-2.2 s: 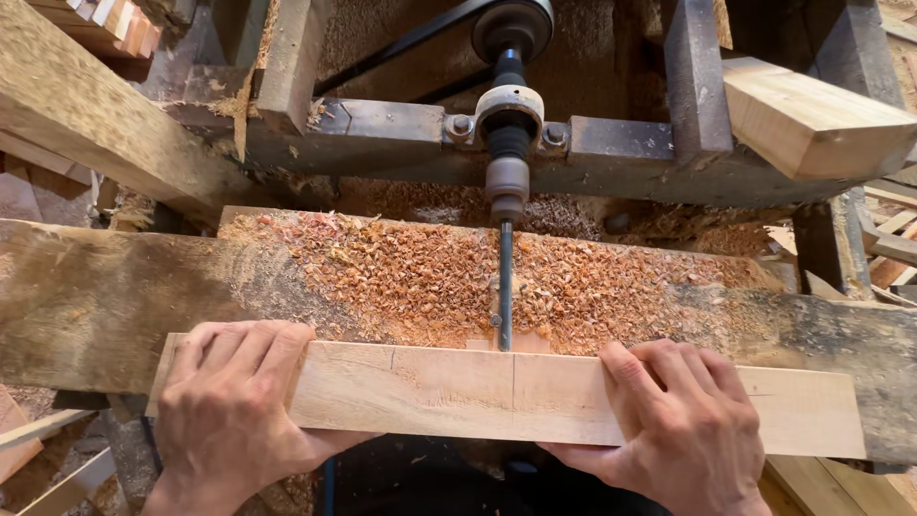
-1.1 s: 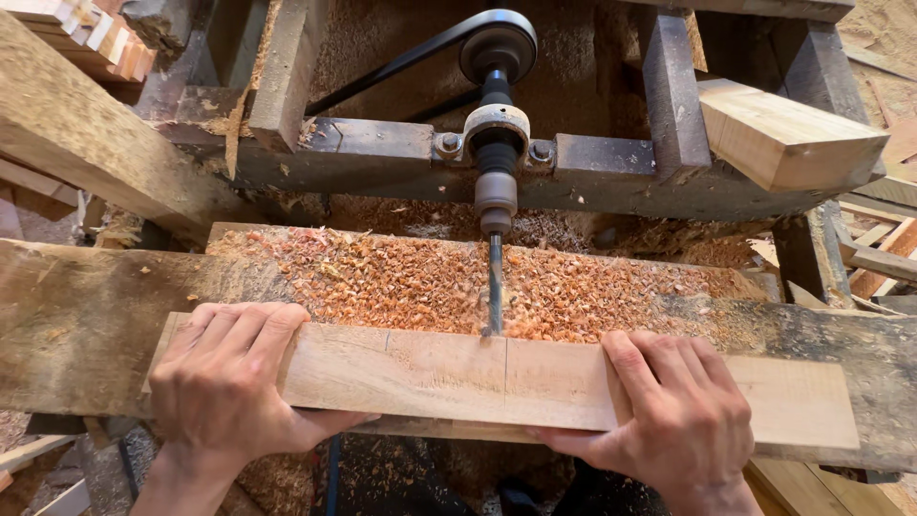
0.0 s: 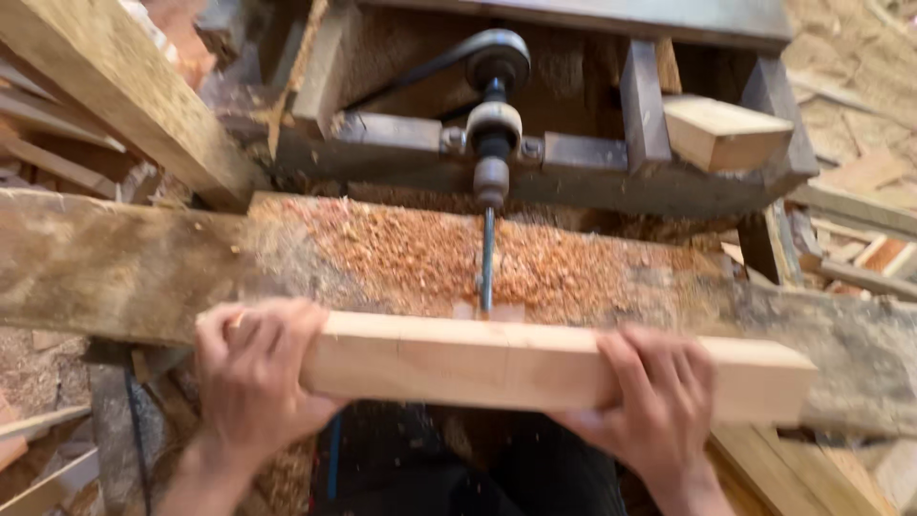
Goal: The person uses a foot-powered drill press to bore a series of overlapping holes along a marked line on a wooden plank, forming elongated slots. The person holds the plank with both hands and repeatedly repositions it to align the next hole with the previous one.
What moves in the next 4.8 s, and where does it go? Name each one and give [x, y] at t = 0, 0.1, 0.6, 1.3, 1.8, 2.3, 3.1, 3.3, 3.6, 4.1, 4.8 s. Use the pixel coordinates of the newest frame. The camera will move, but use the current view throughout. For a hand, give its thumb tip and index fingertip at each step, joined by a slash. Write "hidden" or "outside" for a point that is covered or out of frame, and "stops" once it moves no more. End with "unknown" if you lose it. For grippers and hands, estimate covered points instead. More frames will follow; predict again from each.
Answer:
pale wooden plank with pencil marks: [502, 364] [512, 375] [550, 389] [593, 381] [585, 357] [578, 349] [573, 348] [575, 340] [573, 344] [573, 336] [585, 385]
left hand: [376, 375]/[321, 314] [370, 374]/[317, 329] [402, 387]/[347, 336] [423, 408]/[379, 317] [436, 377]/[365, 311] [430, 368]/[358, 306] [422, 353]/[359, 286] [445, 367]/[352, 301] [432, 359]/[359, 294] [428, 361]/[356, 305] [408, 392]/[350, 341]
right hand: [536, 403]/[603, 343] [543, 404]/[611, 358] [586, 423]/[651, 373] [643, 421]/[687, 350] [627, 405]/[680, 329] [625, 404]/[675, 321] [601, 390]/[665, 332] [604, 386]/[671, 337] [598, 387]/[661, 324] [601, 382]/[662, 324] [625, 417]/[692, 372]

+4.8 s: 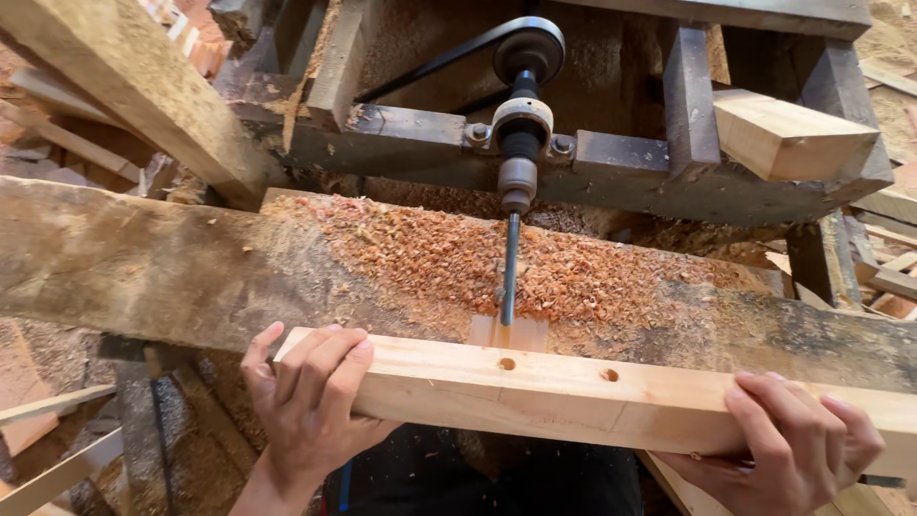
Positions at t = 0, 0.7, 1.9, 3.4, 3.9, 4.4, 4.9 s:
pale wooden plank with pencil marks: [616, 401] [592, 388] [585, 358] [589, 392] [582, 385] [578, 372] [577, 366]
left hand: [427, 398]/[368, 347] [423, 393]/[363, 320] [434, 370]/[360, 294] [413, 394]/[346, 333] [416, 398]/[352, 322] [423, 383]/[356, 308] [426, 362]/[357, 287]
right hand: [657, 433]/[736, 391] [643, 431]/[707, 364] [621, 402]/[688, 331] [625, 427]/[703, 377] [623, 417]/[690, 356] [617, 416]/[683, 348] [613, 415]/[685, 347]

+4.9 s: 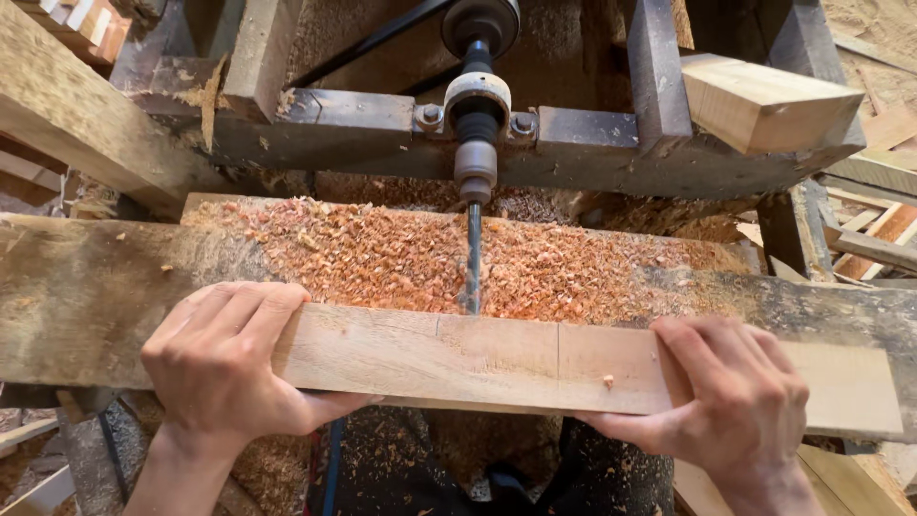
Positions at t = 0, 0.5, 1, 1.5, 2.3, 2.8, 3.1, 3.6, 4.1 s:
pale wooden plank with pencil marks: [550, 367] [550, 358] [549, 342] [542, 343] [532, 386] [534, 373] [538, 374] [541, 355] [537, 352]
left hand: [383, 380]/[297, 301] [374, 382]/[295, 288] [379, 379]/[296, 302] [389, 383]/[302, 304] [355, 407]/[275, 333] [381, 413]/[289, 331] [381, 406]/[289, 330] [383, 397]/[288, 324] [373, 384]/[285, 309]
right hand: [593, 412]/[662, 334] [589, 402]/[662, 332] [589, 382]/[656, 303] [581, 387]/[650, 311] [583, 414]/[652, 351] [581, 408]/[646, 341] [583, 407]/[654, 342] [588, 394]/[655, 309] [577, 389]/[651, 318]

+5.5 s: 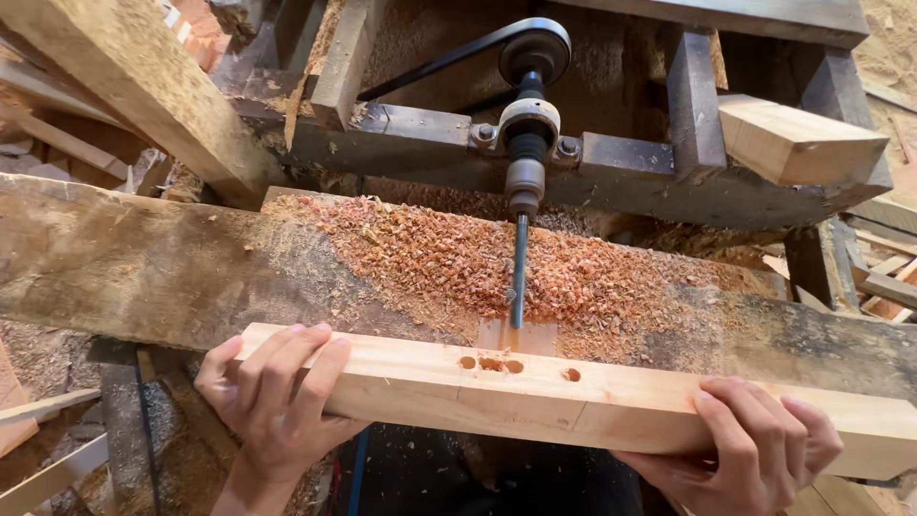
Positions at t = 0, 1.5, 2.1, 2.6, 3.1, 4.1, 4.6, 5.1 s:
pale wooden plank with pencil marks: [576, 401] [557, 364] [559, 347] [554, 341] [550, 365] [537, 368] [537, 365] [536, 359]
left hand: [391, 406]/[342, 351] [410, 384]/[346, 310] [419, 379]/[348, 306] [419, 370]/[347, 305] [403, 383]/[362, 299] [412, 391]/[345, 314] [410, 387]/[340, 316] [409, 384]/[342, 304]
right hand: [611, 434]/[698, 397] [594, 408]/[666, 343] [602, 389]/[672, 315] [590, 393]/[662, 335] [588, 400]/[651, 345] [574, 415]/[637, 345] [570, 412]/[640, 344] [567, 405]/[639, 337]

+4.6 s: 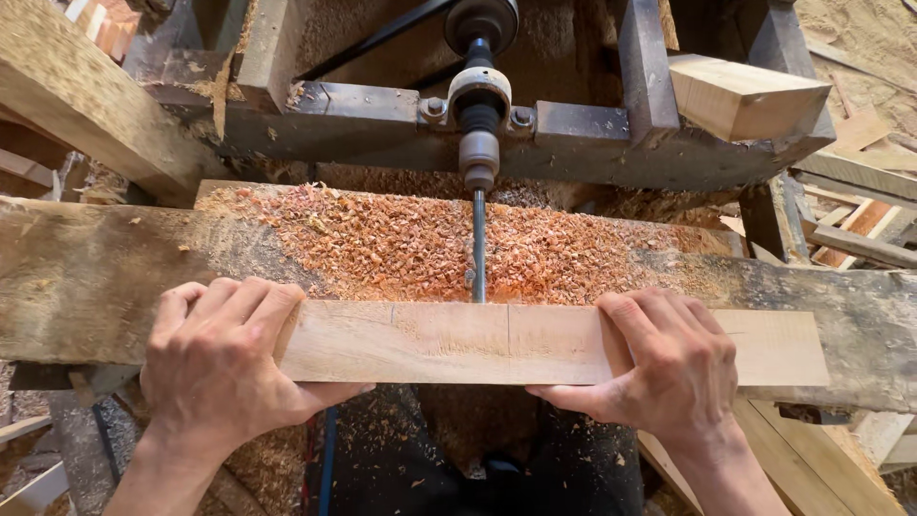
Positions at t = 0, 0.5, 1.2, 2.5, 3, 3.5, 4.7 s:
pale wooden plank with pencil marks: [503, 344] [502, 338] [500, 327] [499, 362] [488, 356] [487, 335] [482, 321]
left hand: [373, 380]/[290, 313] [370, 377]/[291, 299] [370, 366]/[292, 293] [353, 378]/[283, 318] [354, 382]/[281, 314] [355, 377]/[286, 299] [383, 346]/[315, 272]
right hand: [540, 388]/[605, 312] [537, 381]/[603, 306] [534, 371]/[606, 296] [536, 385]/[611, 337] [533, 388]/[595, 320] [522, 382]/[584, 304] [508, 373]/[575, 328]

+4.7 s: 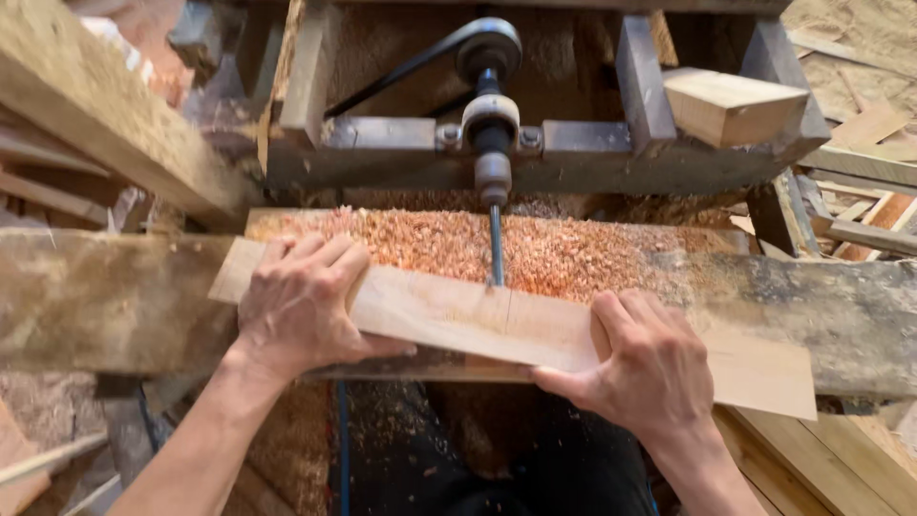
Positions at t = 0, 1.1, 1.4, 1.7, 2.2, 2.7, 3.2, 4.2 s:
pale wooden plank with pencil marks: [507, 325] [516, 326] [515, 327] [512, 364] [511, 371] [498, 334] [505, 340] [534, 339]
left hand: [418, 352]/[354, 287] [431, 353]/[362, 282] [430, 362]/[358, 297] [420, 388]/[356, 314] [397, 382]/[341, 330] [413, 377]/[348, 311] [419, 369]/[359, 290] [448, 360]/[385, 271]
right hand: [534, 374]/[596, 329] [544, 379]/[613, 336] [553, 377]/[613, 335] [550, 400]/[613, 348] [551, 396]/[611, 343] [542, 381]/[591, 315] [538, 390]/[600, 331] [560, 389]/[628, 349]

